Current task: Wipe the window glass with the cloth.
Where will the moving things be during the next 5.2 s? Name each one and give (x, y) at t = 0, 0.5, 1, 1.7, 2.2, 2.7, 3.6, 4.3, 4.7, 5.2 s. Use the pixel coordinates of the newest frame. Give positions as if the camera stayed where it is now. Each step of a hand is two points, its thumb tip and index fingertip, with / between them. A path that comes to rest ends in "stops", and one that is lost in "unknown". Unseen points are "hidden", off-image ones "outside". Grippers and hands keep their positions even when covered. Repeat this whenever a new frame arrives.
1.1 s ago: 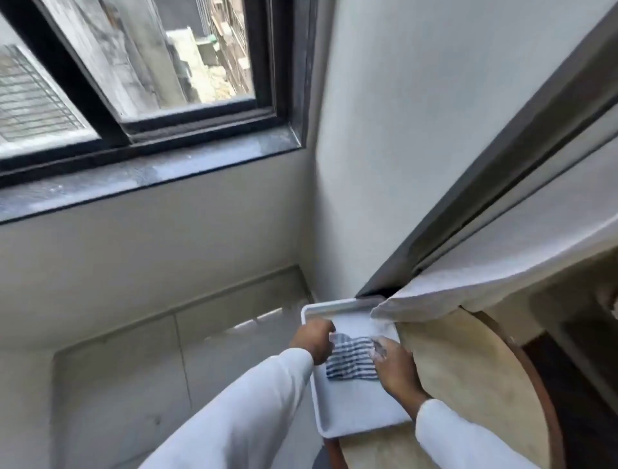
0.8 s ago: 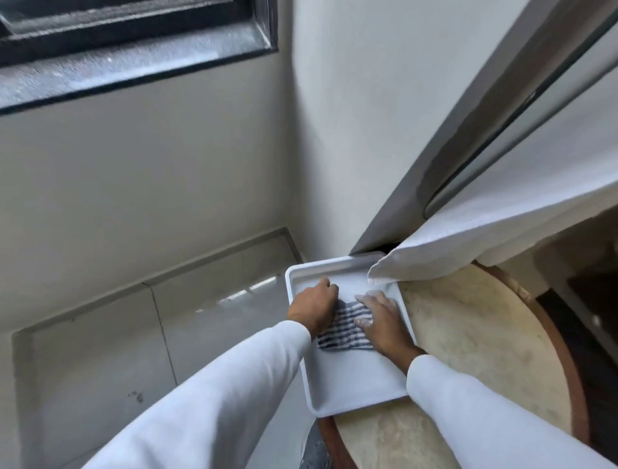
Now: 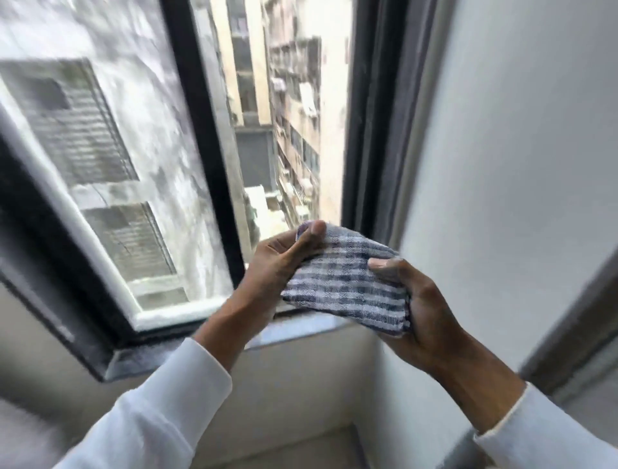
striped checked cloth: (346, 279) outside outside outside outside outside outside outside outside (303, 79)
left hand: (323, 226)/(334, 244) outside outside outside outside outside outside outside outside outside
right hand: (359, 264)/(326, 245) outside outside outside outside outside outside (298, 55)/outside outside (318, 115)/(280, 73)

